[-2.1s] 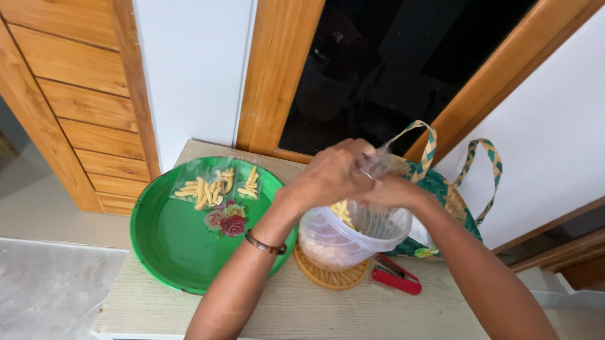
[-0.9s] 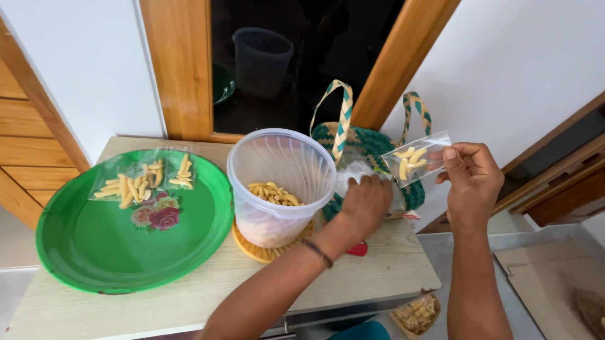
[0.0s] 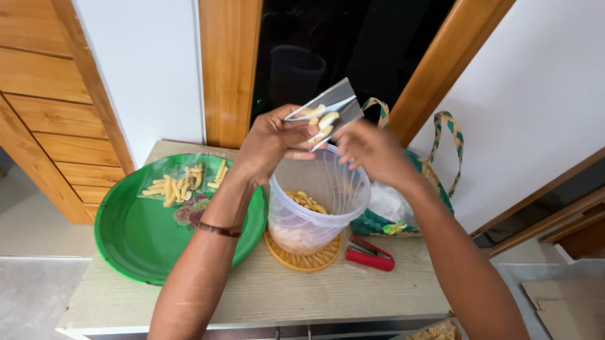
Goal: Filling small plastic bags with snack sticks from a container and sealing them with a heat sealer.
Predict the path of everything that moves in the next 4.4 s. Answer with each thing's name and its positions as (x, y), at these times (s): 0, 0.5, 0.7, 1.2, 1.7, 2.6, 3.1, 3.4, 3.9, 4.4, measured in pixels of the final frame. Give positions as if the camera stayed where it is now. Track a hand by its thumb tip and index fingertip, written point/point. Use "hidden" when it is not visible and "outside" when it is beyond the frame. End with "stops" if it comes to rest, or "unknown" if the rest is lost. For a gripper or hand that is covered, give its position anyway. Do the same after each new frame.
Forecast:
small clear bag of curved snack sticks: (323, 117) (263, 75) (277, 84) (286, 126) (281, 151) (287, 148) (288, 148) (288, 145) (303, 134) (317, 129)
handful of yellow snack sticks: hidden hidden hidden (326, 172) (341, 129) (323, 122) (315, 124) (311, 122) (316, 123) (329, 121)
left hand: (316, 130)/(316, 114) (258, 89)/(261, 82) (270, 97)/(273, 87) (279, 137)/(280, 123) (276, 164)/(275, 145) (283, 164)/(281, 141) (285, 163)/(281, 139) (286, 162)/(281, 139) (304, 149)/(301, 130) (312, 143)/(314, 121)
right hand: (348, 143)/(340, 138) (318, 233)/(311, 221) (315, 228)/(317, 222) (325, 166)/(322, 163) (340, 126)/(335, 118) (323, 111)/(318, 107) (310, 116)/(306, 111) (306, 115)/(301, 110) (323, 107)/(320, 110) (344, 104)/(334, 102)

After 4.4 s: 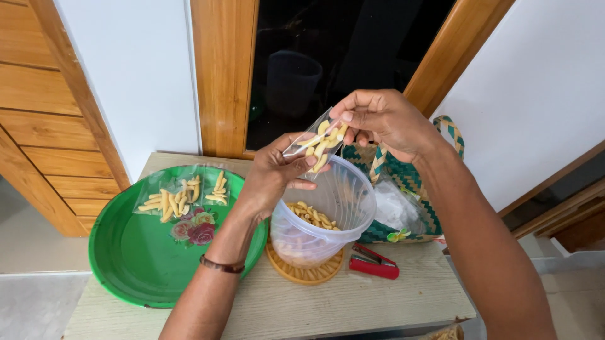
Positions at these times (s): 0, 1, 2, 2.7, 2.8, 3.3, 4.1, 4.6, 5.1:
small clear bag of curved snack sticks: (318, 143) (304, 138) (299, 149) (303, 170) (303, 172) (291, 168) (276, 166) (305, 195) (303, 210)
red stapler-style sealer: (373, 264) (373, 264) (373, 264) (373, 264) (373, 264) (373, 264) (397, 270) (401, 224) (360, 211)
left hand: (314, 158)/(314, 134) (296, 159)/(301, 135) (289, 149)/(294, 135) (297, 152)/(301, 152) (297, 152)/(300, 153) (290, 142)/(292, 146) (288, 147)/(299, 143) (323, 182)/(325, 181) (324, 198)/(324, 198)
right hand: (345, 116)/(334, 114) (337, 104)/(320, 95) (314, 142)/(312, 144) (322, 163)/(326, 158) (323, 162)/(327, 157) (375, 256)/(368, 245) (408, 267)/(385, 258) (412, 211)/(378, 215) (354, 204)/(343, 214)

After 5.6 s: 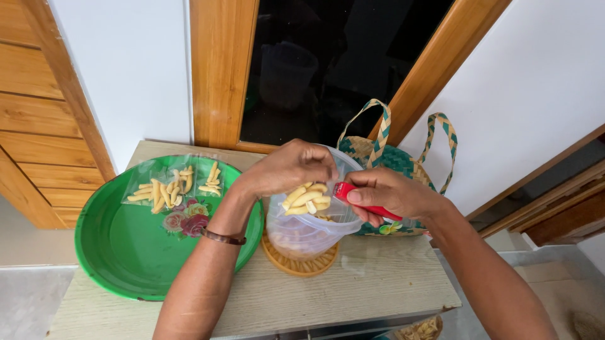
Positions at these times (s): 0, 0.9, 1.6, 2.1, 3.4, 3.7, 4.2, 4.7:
small clear bag of curved snack sticks: (307, 196) (317, 163) (318, 169) (319, 177) (322, 180) (324, 177) (320, 136) (310, 114)
red stapler-style sealer: (364, 199) (366, 189) (369, 198) (365, 200) (351, 184) (355, 188) (390, 174) (370, 136)
left hand: (330, 174)/(332, 177) (324, 166)/(325, 132) (324, 178)/(329, 153) (323, 182)/(331, 155) (326, 182)/(333, 155) (326, 181)/(333, 155) (315, 140)/(309, 110) (311, 121)/(291, 91)
right hand: (353, 195)/(344, 203) (354, 174)/(343, 183) (342, 178)/(338, 190) (339, 190)/(341, 198) (344, 193)/(346, 199) (341, 186)/(343, 192) (374, 155)/(360, 135) (348, 144)/(357, 92)

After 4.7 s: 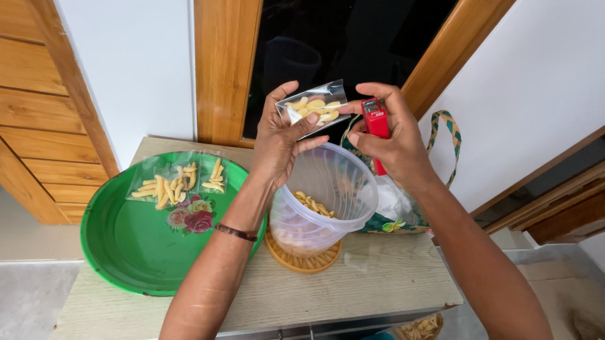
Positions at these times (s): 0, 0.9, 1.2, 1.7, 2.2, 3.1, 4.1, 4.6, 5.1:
small clear bag of curved snack sticks: (314, 110) (315, 115) (319, 119) (335, 163) (324, 165) (326, 184) (335, 172) stops
red stapler-style sealer: (376, 130) (378, 121) (375, 121) (372, 126) (380, 158) (368, 178) (359, 182) stops
left hand: (315, 116)/(294, 85) (318, 124)/(307, 95) (322, 128)/(314, 98) (343, 160)/(345, 143) (338, 140)/(345, 140) (344, 164)/(347, 153) (342, 184)/(334, 185) (344, 186)/(332, 189) (342, 188)/(328, 188)
right hand: (352, 140)/(362, 87) (353, 122)/(365, 71) (350, 125)/(359, 75) (355, 143)/(356, 96) (361, 156)/(358, 139) (358, 188)/(348, 177) (358, 196)/(348, 187) (358, 200)/(354, 192) (350, 199)/(350, 193)

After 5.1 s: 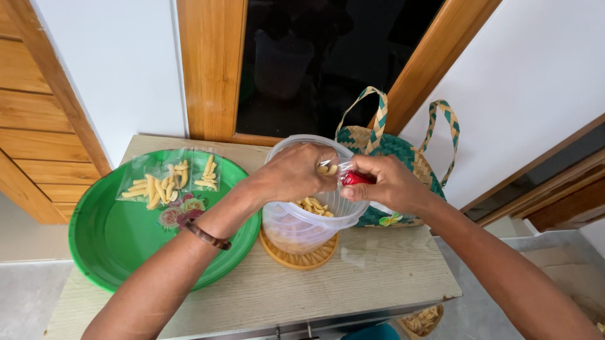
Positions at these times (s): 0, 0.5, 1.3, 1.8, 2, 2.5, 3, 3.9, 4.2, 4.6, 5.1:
small clear bag of curved snack sticks: (330, 169) (319, 162) (156, 153) (197, 171) (199, 174) (189, 180) stops
red stapler-style sealer: (356, 178) (375, 178) (399, 197) (390, 200) (390, 201) (387, 199) (387, 199) (386, 199) (388, 225) (349, 241) (345, 242)
left hand: (337, 184)/(322, 184) (330, 166)/(329, 165) (166, 130)/(167, 127) (202, 155)/(202, 153) (202, 157)/(200, 154) (196, 176)/(194, 142) (190, 191)/(198, 165) (138, 181)/(125, 146) (115, 170)/(101, 145) (149, 213)/(144, 191) (139, 183)/(145, 160)
right hand: (346, 195)/(347, 188) (361, 192)/(358, 161) (408, 173)/(401, 165) (400, 173)/(393, 168) (398, 173)/(392, 168) (394, 175)/(389, 168) (393, 175)/(388, 168) (395, 175)/(390, 167) (384, 220)/(382, 196) (339, 247)/(356, 222) (333, 247)/(353, 218)

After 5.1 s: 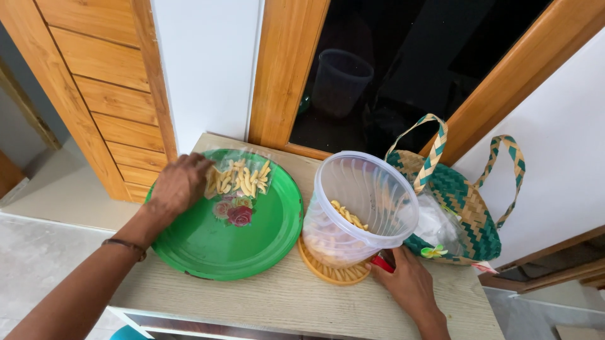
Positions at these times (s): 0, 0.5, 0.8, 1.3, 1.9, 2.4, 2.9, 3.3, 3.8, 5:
sealed packet with a few snack sticks: (198, 174) (200, 170) (195, 159) (193, 151) (205, 159) (212, 167) (212, 167) hidden hidden hidden
sealed packet of long snack sticks: (216, 181) (216, 181) (216, 181) (216, 181) (216, 181) (216, 181) (222, 200) (213, 176) (214, 179) hidden
left hand: (202, 176)/(210, 158) (208, 155)/(203, 149) (196, 146)/(195, 150) (191, 138)/(186, 130) (208, 147)/(201, 129) (211, 151)/(204, 128) (204, 184)/(202, 188) (206, 153)/(204, 155) (213, 154)/(204, 143) (247, 190)/(259, 173)
right hand: (367, 267)/(390, 243) (367, 266)/(390, 247) (367, 265)/(391, 248) (370, 264)/(390, 246) (370, 264)/(392, 241) (369, 264)/(390, 243) (367, 265)/(390, 243) (369, 264)/(390, 241) (379, 276)/(394, 247) (422, 217)/(425, 202)

